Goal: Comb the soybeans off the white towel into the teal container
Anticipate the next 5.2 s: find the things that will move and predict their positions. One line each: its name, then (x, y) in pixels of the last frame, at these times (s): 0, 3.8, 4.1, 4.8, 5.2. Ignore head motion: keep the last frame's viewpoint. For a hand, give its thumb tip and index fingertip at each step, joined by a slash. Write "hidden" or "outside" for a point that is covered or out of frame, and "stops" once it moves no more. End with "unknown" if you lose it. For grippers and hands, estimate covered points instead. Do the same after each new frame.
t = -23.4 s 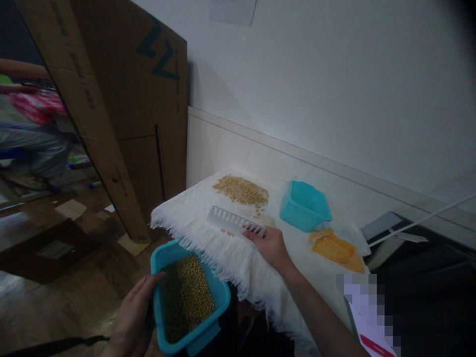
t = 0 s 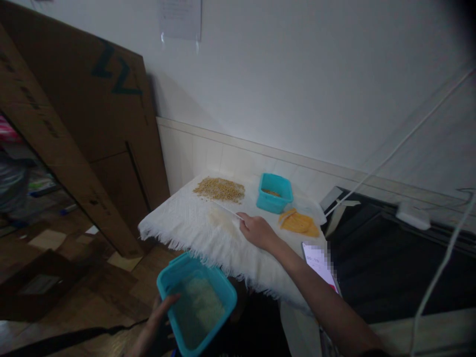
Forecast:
white plastic comb: (227, 212) (257, 238) (254, 241) (248, 244) (254, 238)
teal container with white rice: (196, 301) hidden hidden (204, 294) (203, 293)
right hand: (242, 223)/(236, 215) (271, 238)/(270, 227) (268, 241)/(267, 229) (266, 240)/(265, 229) (267, 237)/(266, 226)

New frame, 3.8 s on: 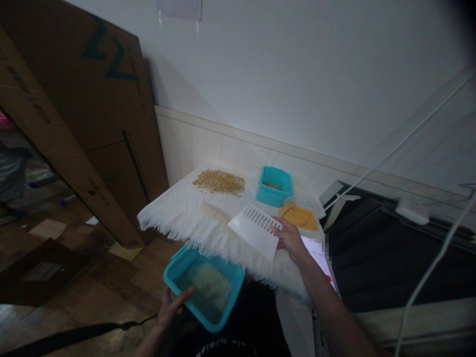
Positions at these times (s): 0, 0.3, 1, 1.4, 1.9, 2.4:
white plastic comb: (255, 230) (253, 233) (247, 235) (252, 230) (242, 232) (239, 229)
right hand: (269, 230)/(268, 220) (267, 232)/(266, 221) (265, 232)/(264, 221) (265, 229)/(265, 219) (256, 230)/(255, 220) (255, 226)/(254, 216)

